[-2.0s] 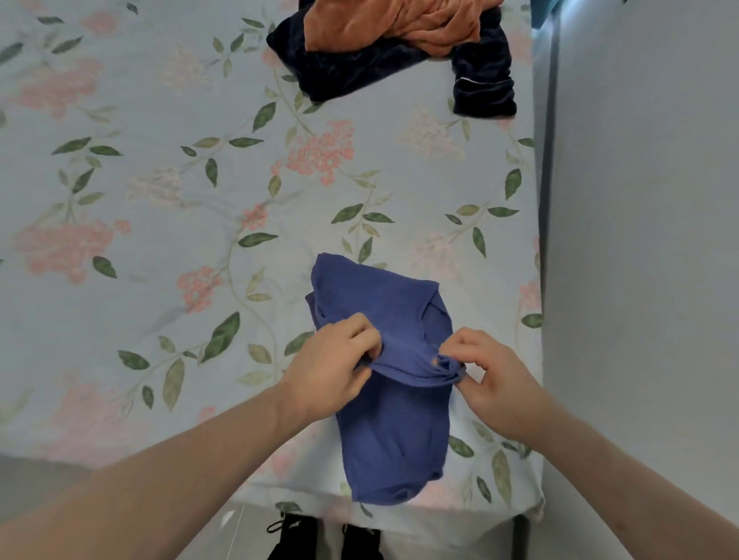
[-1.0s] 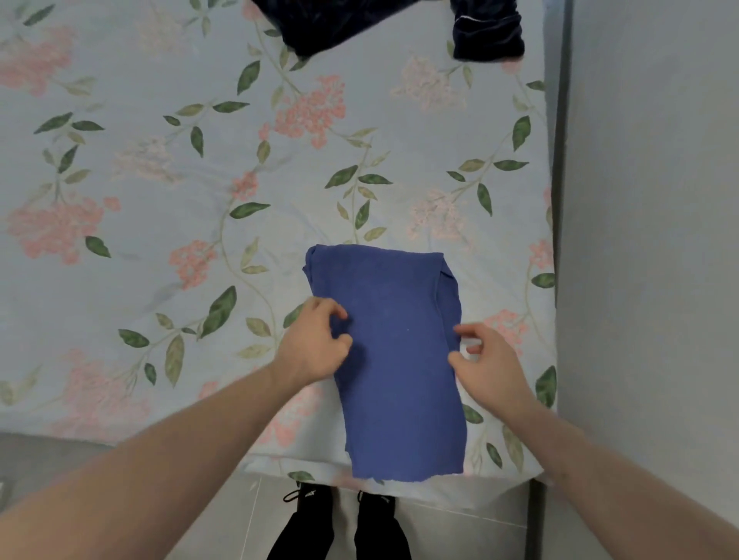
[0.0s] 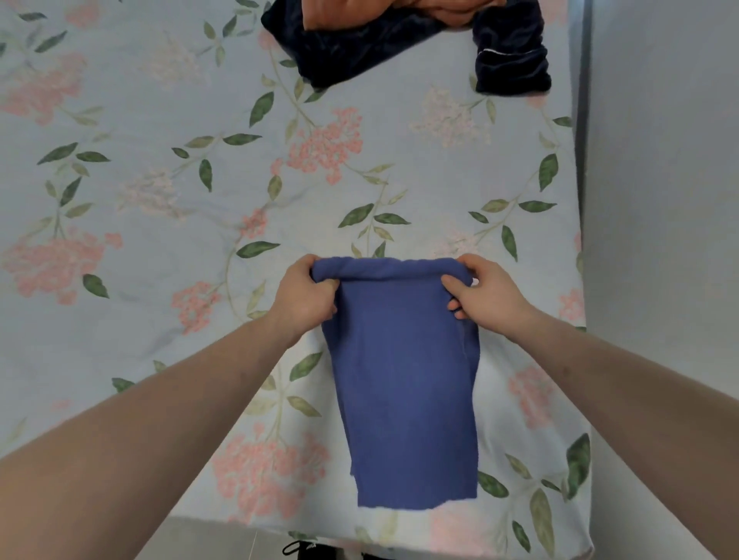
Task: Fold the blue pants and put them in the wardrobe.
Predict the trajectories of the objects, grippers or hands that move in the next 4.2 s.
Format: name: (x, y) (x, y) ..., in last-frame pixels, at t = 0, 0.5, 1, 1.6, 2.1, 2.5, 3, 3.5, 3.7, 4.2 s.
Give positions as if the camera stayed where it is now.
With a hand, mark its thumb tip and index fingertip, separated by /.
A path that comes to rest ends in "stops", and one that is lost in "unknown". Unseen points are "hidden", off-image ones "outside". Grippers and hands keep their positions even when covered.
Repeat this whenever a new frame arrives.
blue pants: (404, 369) (410, 378) (407, 404) (401, 406) (373, 415) (370, 432) hidden hidden hidden hidden
left hand: (326, 280)/(331, 276) (344, 334)/(349, 329) (340, 468)/(353, 455) (383, 404)/(349, 383) (337, 409)/(318, 389) (320, 434)/(310, 392) unknown
right hand: (450, 277)/(448, 278) (486, 339)/(473, 332) (472, 463)/(455, 454) (419, 391)/(456, 365) (393, 403)/(422, 370) (397, 412)/(402, 375) outside unknown

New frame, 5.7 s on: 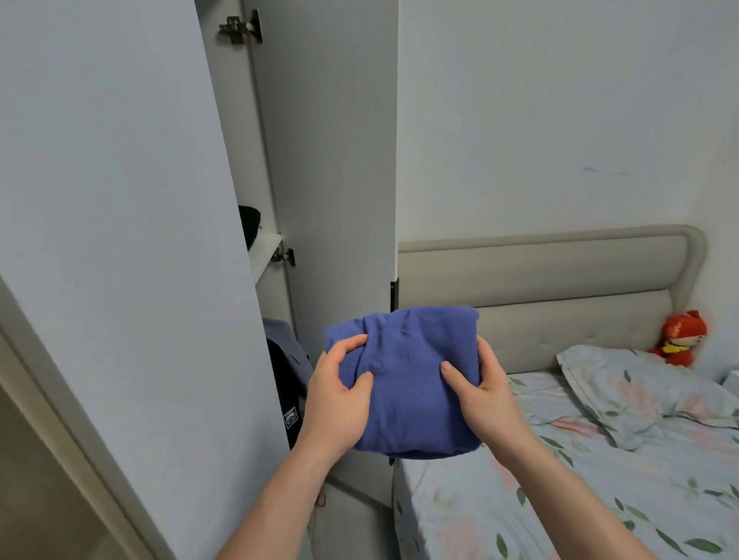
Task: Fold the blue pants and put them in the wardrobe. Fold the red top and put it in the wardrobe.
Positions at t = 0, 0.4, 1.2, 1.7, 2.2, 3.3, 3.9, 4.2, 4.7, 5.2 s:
blue pants: (410, 381) (376, 316) (294, 218) (239, 179) (208, 174) (209, 205) (215, 208) (215, 208) (215, 208) hidden
left hand: (367, 371)/(369, 337) (343, 316)/(344, 287) (271, 226)/(263, 206) (234, 185)/(207, 167) (211, 181)/(178, 163) (230, 220)/(202, 210) (261, 251)/(235, 229) (287, 260)/(276, 242) (331, 295)/(326, 276) (434, 349)/(440, 326)
right hand: (445, 364)/(449, 337) (405, 305)/(410, 281) (306, 208)/(305, 188) (248, 164)/(240, 149) (214, 166)/(205, 149) (234, 206)/(226, 202) (297, 237)/(290, 223) (321, 257)/(313, 241) (379, 319)/(380, 300) (508, 400)/(519, 377)

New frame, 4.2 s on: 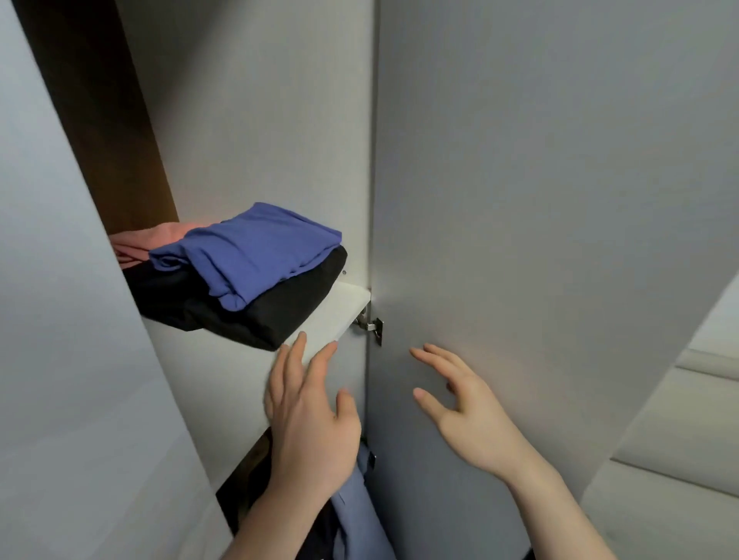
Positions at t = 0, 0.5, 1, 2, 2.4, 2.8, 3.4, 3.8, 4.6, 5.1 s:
left hand: (341, 390)/(335, 342) (412, 490)/(415, 430) outside unknown
right hand: (417, 391)/(411, 349) outside/(523, 543) unknown

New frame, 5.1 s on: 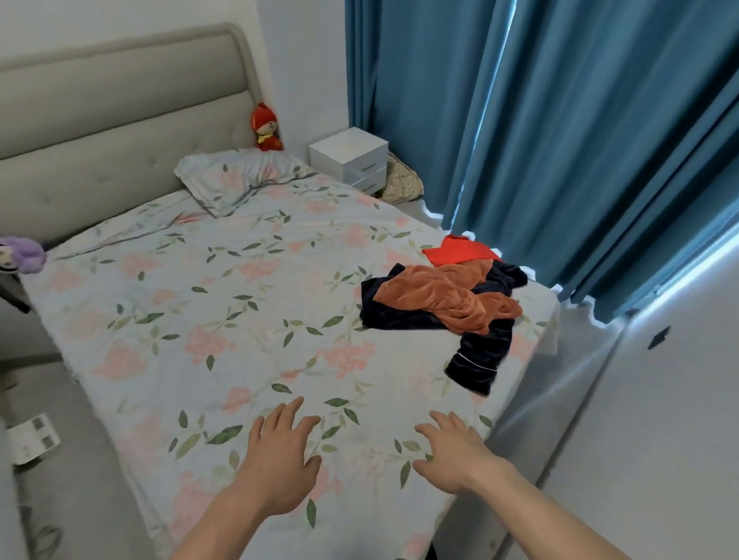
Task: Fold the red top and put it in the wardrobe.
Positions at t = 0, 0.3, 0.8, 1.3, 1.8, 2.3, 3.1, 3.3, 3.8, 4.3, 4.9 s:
red polo top: (460, 251) (460, 251) (460, 251) (460, 251) (460, 251) (460, 251) (460, 251) (462, 254) (476, 236) (501, 222) (463, 298)
left hand: (320, 447)/(319, 409) (397, 376)/(392, 349) (393, 361)/(385, 336) (403, 335)/(394, 315) (449, 284)/(436, 275) (437, 273)/(429, 266) (421, 289)/(415, 284) (427, 289)/(422, 284) (439, 262)/(433, 255) (508, 200)/(500, 196) (467, 237)/(463, 249)
right hand: (417, 456)/(418, 420) (473, 391)/(469, 363) (478, 376)/(476, 350) (489, 342)/(484, 322) (511, 290)/(502, 282) (476, 265)/(472, 258) (451, 270)/(448, 269) (452, 271)/(450, 265) (490, 217)/(492, 212) (523, 171)/(520, 170) (485, 312)/(468, 294)

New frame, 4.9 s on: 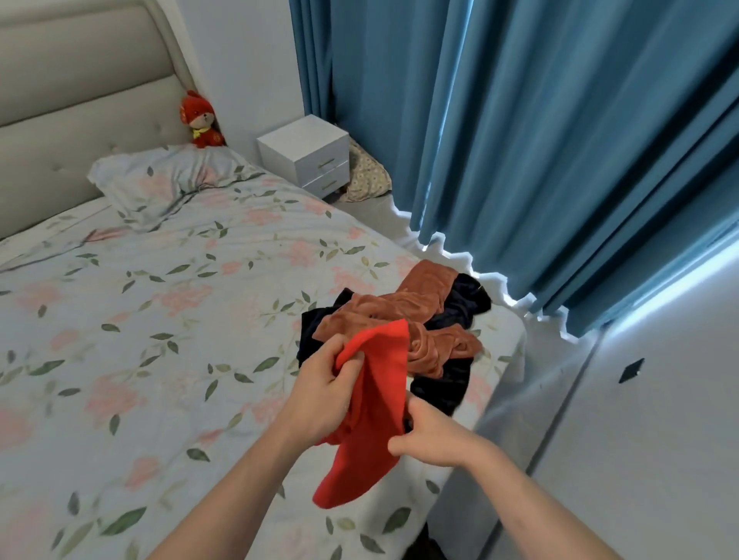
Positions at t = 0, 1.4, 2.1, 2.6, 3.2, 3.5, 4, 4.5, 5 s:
red polo top: (369, 410) outside outside outside outside outside outside outside outside
left hand: (358, 351)/(352, 369) (222, 536)/(230, 545) outside outside outside outside outside outside outside
right hand: (388, 447)/(372, 412) (380, 555)/outside outside outside outside outside outside outside outside

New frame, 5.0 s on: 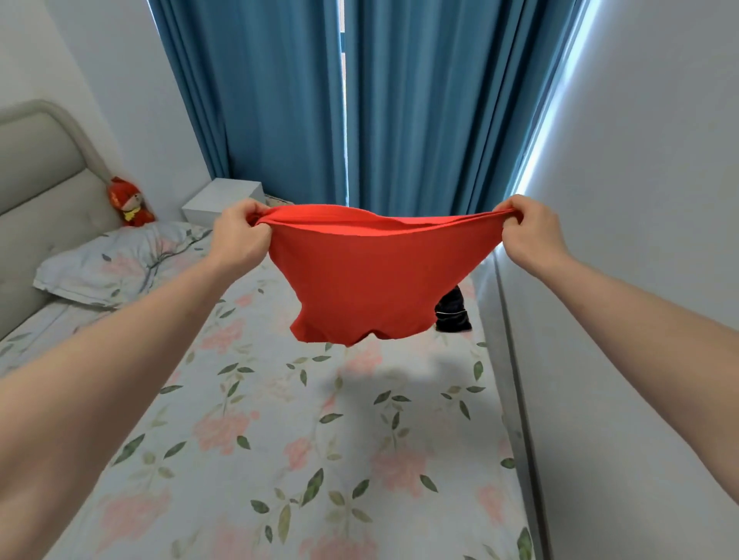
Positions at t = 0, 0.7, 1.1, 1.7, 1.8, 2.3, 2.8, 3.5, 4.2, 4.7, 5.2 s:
red polo top: (372, 275) (381, 482) (381, 500) (378, 494) (378, 492) (374, 479) (379, 481) (379, 491) (377, 496) (380, 500) (379, 505)
left hand: (263, 225)/(278, 219) outside outside (306, 458)/(298, 450) (308, 448)/(295, 442) (310, 429)/(306, 432) (359, 455)/(364, 441) (360, 485)/(366, 472) (318, 556)/(308, 532) outside outside
right hand: (520, 221)/(493, 216) (482, 538)/(468, 544) outside (407, 483)/(408, 464) (404, 484)/(407, 463) (412, 441)/(422, 426) (424, 424)/(430, 418) (384, 470)/(377, 456) (424, 531)/(430, 499) outside outside

